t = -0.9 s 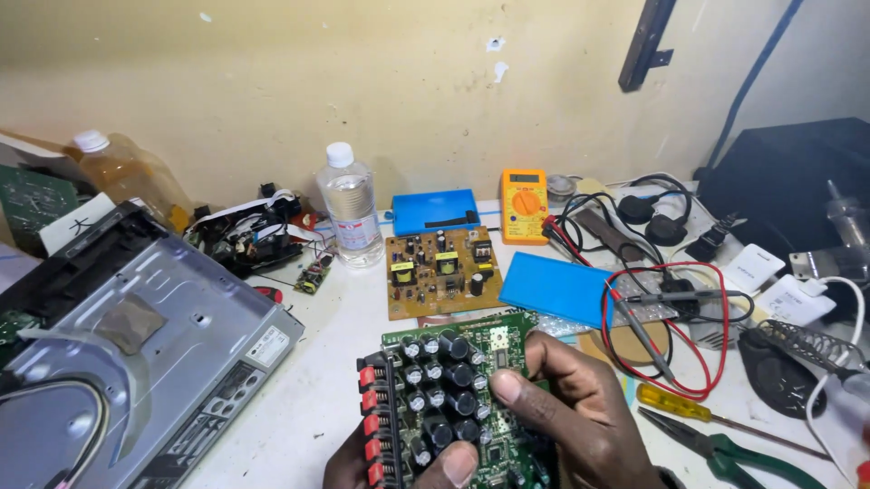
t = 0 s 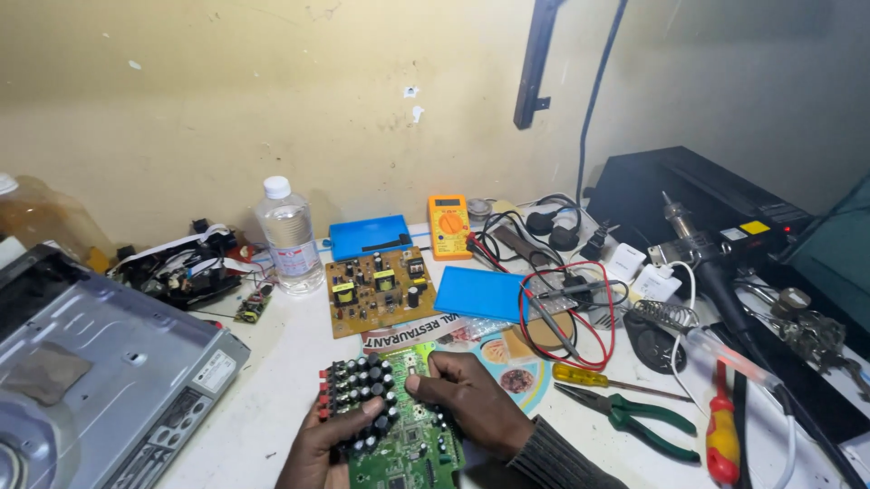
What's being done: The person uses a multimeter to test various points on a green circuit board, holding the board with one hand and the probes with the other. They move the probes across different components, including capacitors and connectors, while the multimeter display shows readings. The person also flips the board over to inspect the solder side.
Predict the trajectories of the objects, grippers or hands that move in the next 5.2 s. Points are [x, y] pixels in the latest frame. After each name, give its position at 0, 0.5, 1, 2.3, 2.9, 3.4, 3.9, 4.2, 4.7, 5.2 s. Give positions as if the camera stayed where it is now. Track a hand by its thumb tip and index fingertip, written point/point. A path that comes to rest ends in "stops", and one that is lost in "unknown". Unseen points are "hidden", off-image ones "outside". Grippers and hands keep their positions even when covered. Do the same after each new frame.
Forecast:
green circuit board with capacitors: [398, 435] [410, 426] [386, 428] [397, 453] [398, 453] [396, 454] [399, 452] [394, 451] [365, 437] [385, 417]
clear plastic bottle with white cap: [290, 239] [290, 239] [298, 221] [521, 345] [515, 360] [509, 352] [507, 377] [438, 293] [284, 204] [286, 215]
left hand: [380, 391]/[364, 367] [389, 382]/[362, 364] [378, 400]/[370, 362] [379, 402]/[365, 367] [379, 403]/[368, 366] [379, 403]/[365, 368] [383, 397]/[364, 367] [383, 398]/[371, 361] [360, 398]/[356, 373] [366, 391]/[359, 351]
right hand: [410, 375]/[451, 389] [361, 263]/[383, 269] [265, 240]/[283, 202] [560, 353]/[502, 309] [561, 372]/[498, 326] [546, 366]/[495, 319] [554, 387]/[489, 343] [423, 335]/[428, 268] [252, 221]/[274, 188] [368, 295]/[373, 289]

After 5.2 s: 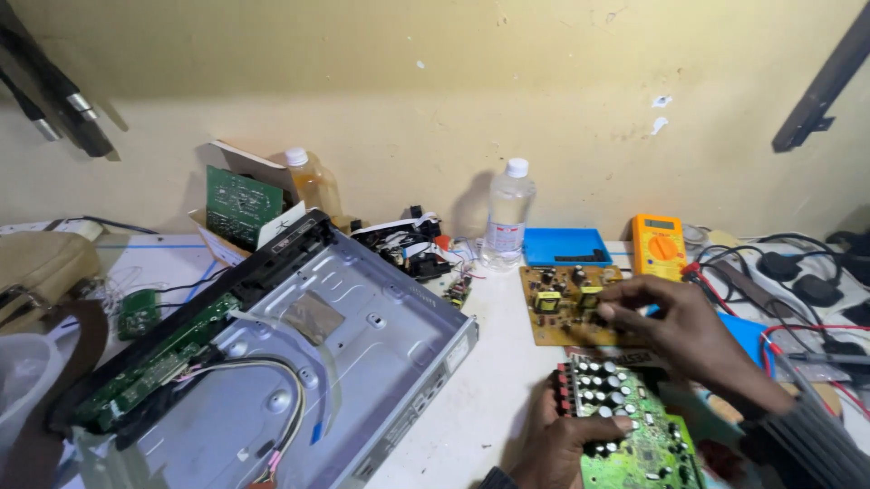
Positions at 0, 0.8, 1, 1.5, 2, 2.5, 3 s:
green circuit board with capacitors: [636, 448] [635, 459] [641, 456] [650, 455] [665, 483] [654, 469] [647, 460]
open gray metal player chassis: [285, 364] [285, 364] [285, 364] [285, 364] [285, 364] [285, 364] [276, 391]
left hand: [628, 417]/[589, 367] [649, 418]/[601, 382] [637, 419]/[591, 377] [635, 433]/[574, 372] [623, 424]/[593, 365] [496, 350]/[482, 317] [452, 372]/[433, 360]
right hand: [600, 311]/[603, 305] [652, 415]/[641, 372] [662, 390]/[649, 372] [676, 416]/[652, 375] [679, 385]/[677, 397] [662, 388]/[658, 384] [656, 389]/[651, 385]

